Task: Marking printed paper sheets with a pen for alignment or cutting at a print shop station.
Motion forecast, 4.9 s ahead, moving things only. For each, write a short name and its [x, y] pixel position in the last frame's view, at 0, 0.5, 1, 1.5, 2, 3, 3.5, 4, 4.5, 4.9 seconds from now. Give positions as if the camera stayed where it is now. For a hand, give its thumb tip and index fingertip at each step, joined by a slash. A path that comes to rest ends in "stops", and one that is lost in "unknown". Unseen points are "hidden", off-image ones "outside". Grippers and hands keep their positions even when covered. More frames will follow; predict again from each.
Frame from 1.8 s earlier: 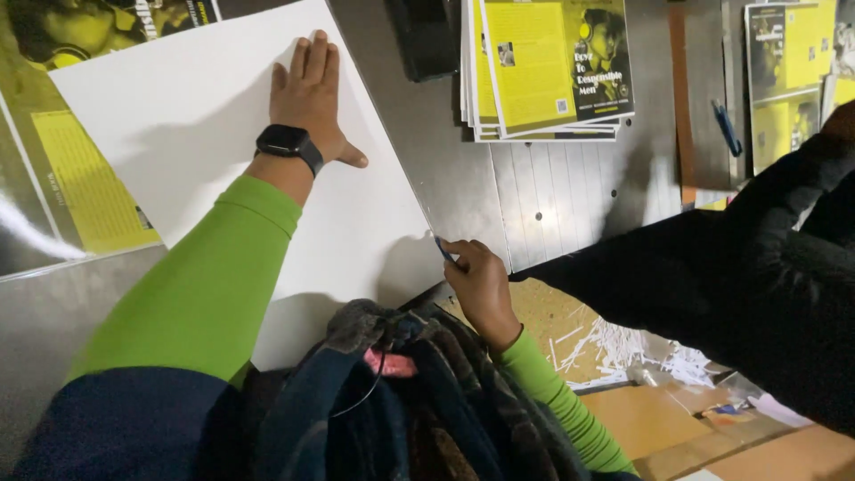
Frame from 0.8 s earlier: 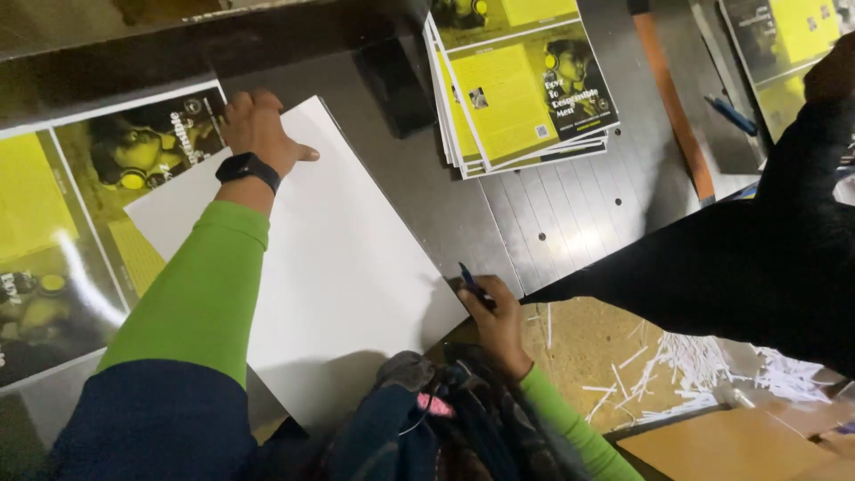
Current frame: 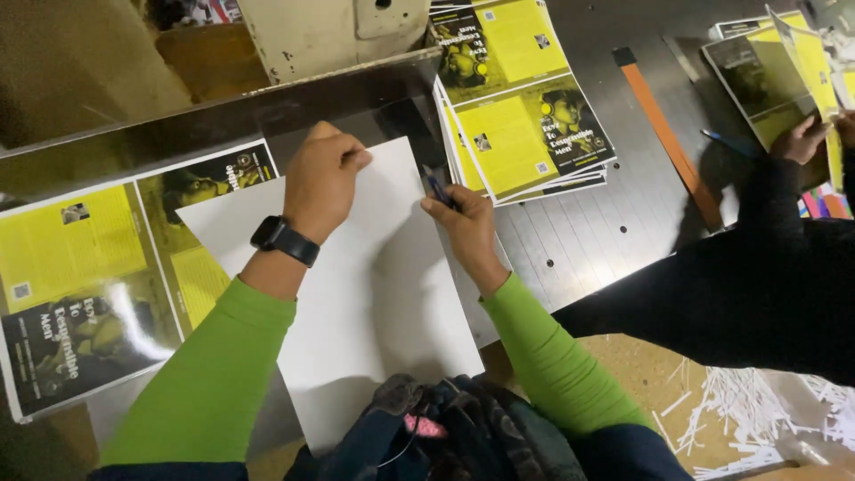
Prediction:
blue pen-like tool: [438, 190] [512, 330] [594, 377] [538, 304] [580, 356] [616, 362] [567, 325] [489, 267] [452, 293] [435, 308]
yellow and black printed sheet with white back: [341, 294] [327, 253] [319, 238] [359, 280] [296, 253] hidden [347, 202] [315, 276] [261, 429] [246, 392]
left hand: [367, 153]/[364, 159] [282, 105]/[283, 109] [242, 98]/[242, 95] [247, 129]/[239, 133] [162, 134]/[163, 154] unknown
right hand: [418, 199]/[427, 201] [501, 336]/[506, 339] [581, 385]/[591, 375] [510, 297]/[520, 298] [598, 384]/[587, 354] [590, 378]/[605, 349] [541, 329]/[552, 293] [457, 280]/[464, 269] [420, 306]/[410, 285] [399, 327]/[404, 310]

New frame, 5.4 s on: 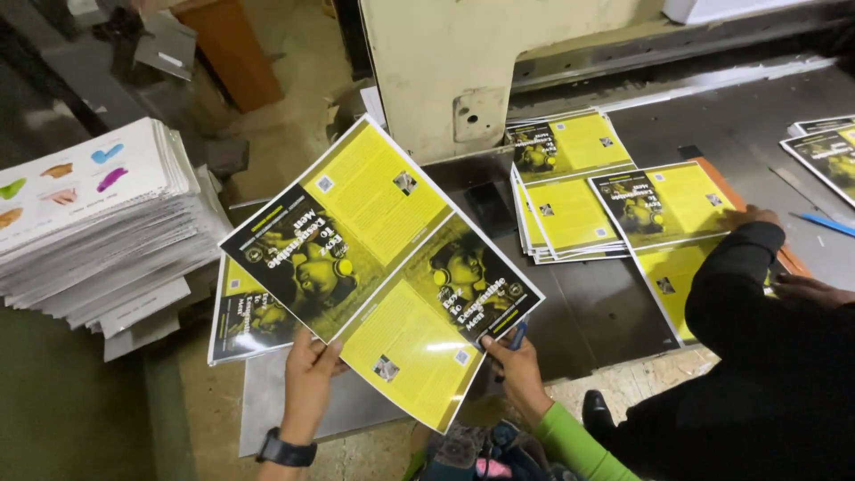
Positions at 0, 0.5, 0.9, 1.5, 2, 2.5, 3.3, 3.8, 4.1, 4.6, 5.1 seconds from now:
blue pen-like tool: [517, 337] [552, 318] [571, 349] [605, 348] [585, 288] [615, 245] [429, 298] [431, 304] [434, 303] [442, 305] [447, 308]
yellow and black printed sheet with white back: [390, 274] [378, 315] [395, 319] [564, 227] [580, 200] [576, 174] [562, 181] stops
yellow and black printed sheet with white back: [254, 314] [254, 314] [254, 314] [254, 314] [254, 314] [254, 314] [278, 244] [256, 251] [257, 255] [275, 260] [269, 258]
left hand: [336, 342]/[328, 325] [265, 316]/[305, 294] [321, 274]/[386, 263] [350, 282]/[360, 260] [336, 337]/[344, 316] [361, 341]/[358, 299] [238, 343]/[216, 347] [212, 348]/[212, 339] [209, 354]/[213, 342] [215, 356]/[214, 351] [205, 335]/[205, 337]
right hand: [483, 340]/[498, 340] [511, 323]/[556, 272] [545, 347]/[553, 320] [574, 332]/[582, 338] [563, 275]/[571, 276] [591, 245]/[592, 250] [409, 308]/[402, 301] [409, 318]/[408, 305] [413, 318]/[409, 305] [418, 314]/[416, 302] [423, 315]/[424, 313]

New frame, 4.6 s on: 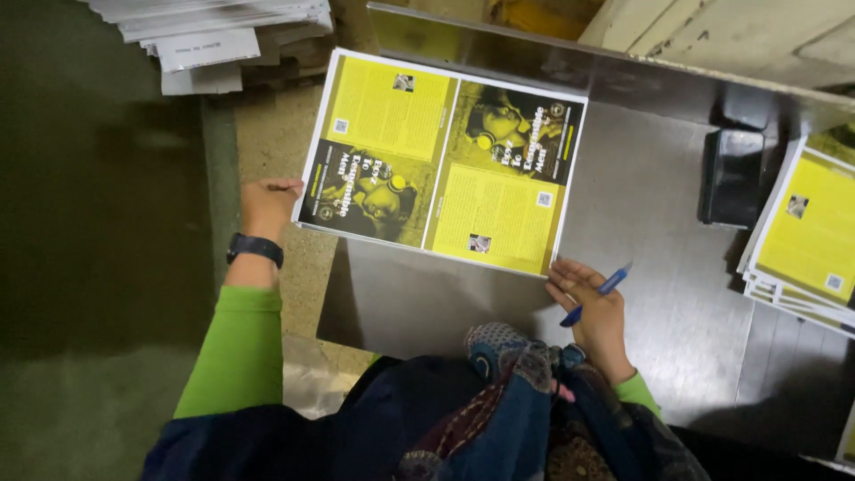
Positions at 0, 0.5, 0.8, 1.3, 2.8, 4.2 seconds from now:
blue pen-like tool: [601, 290] [592, 280] [592, 277] [592, 277] [678, 342] [662, 224]
yellow and black printed sheet with white back: [442, 166] [441, 166] [440, 165] [441, 165] [500, 268] [556, 244]
left hand: [299, 191]/[298, 185] [299, 179]/[296, 177] [296, 177]/[293, 177] [301, 178]/[305, 174] [284, 260]/[298, 247] [599, 221]/[631, 158]
right hand: [563, 282]/[564, 262] [557, 272]/[556, 265] [554, 272]/[555, 266] [553, 272]/[554, 265] [625, 325]/[634, 301] [653, 233]/[663, 217]

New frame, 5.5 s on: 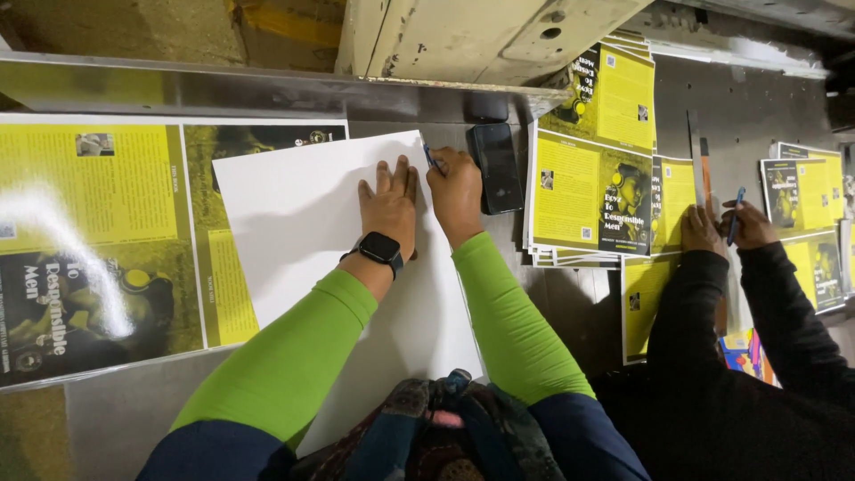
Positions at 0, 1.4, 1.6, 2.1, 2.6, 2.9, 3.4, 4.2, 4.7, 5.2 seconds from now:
blue pen-like tool: [434, 162] [488, 372] [493, 400] [504, 406] [503, 273] [506, 164] [495, 304] [528, 379] [548, 423] [507, 342]
yellow and black printed sheet with white back: [350, 294] [319, 274] [322, 260] [320, 264] [355, 291] [371, 297] [345, 265] [253, 279] [289, 309] [330, 342]
left hand: [392, 240]/[411, 171] [410, 251]/[412, 164] [410, 251]/[410, 165] [411, 215]/[392, 150] [423, 168]/[416, 154] [462, 180]/[451, 179] [393, 109]/[374, 115] [100, 136]/[89, 171] outside outside
right hand: [436, 171]/[432, 155] [489, 383]/[483, 360] [493, 407]/[487, 384] [503, 412]/[505, 387] [486, 274]/[490, 263] [481, 177]/[488, 172] [476, 305]/[479, 305] [528, 477]/[534, 475] [533, 412]/[522, 405] [488, 345]/[477, 334]

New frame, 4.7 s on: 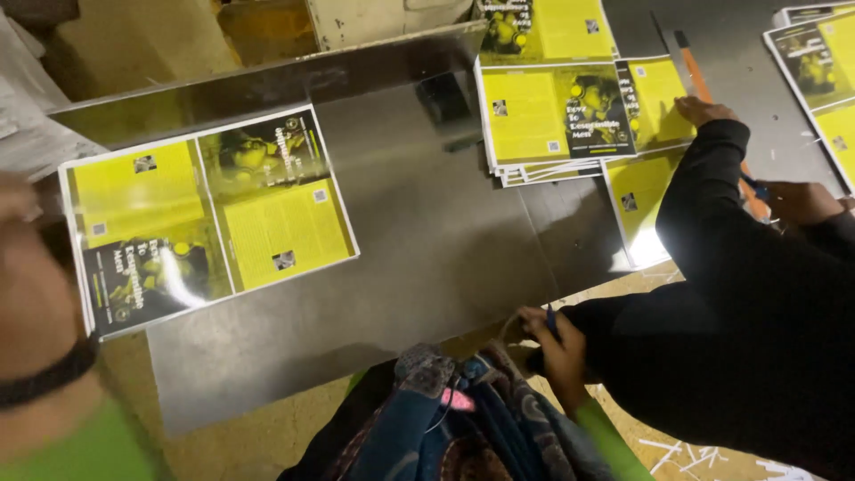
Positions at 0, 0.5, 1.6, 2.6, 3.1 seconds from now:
blue pen-like tool: [552, 325] [495, 257] hidden [538, 314] [558, 330]
yellow and black printed sheet with white back: [288, 252] [317, 266] [299, 246] [229, 182] [301, 188]
left hand: [21, 188]/[36, 207] [198, 387]/[218, 368] [146, 330]/[132, 322] outside [183, 373]/[225, 338]
right hand: [534, 317]/[524, 314] [474, 261]/[468, 258] [569, 408]/[569, 405] [538, 326]/[536, 307] [548, 336]/[552, 315]

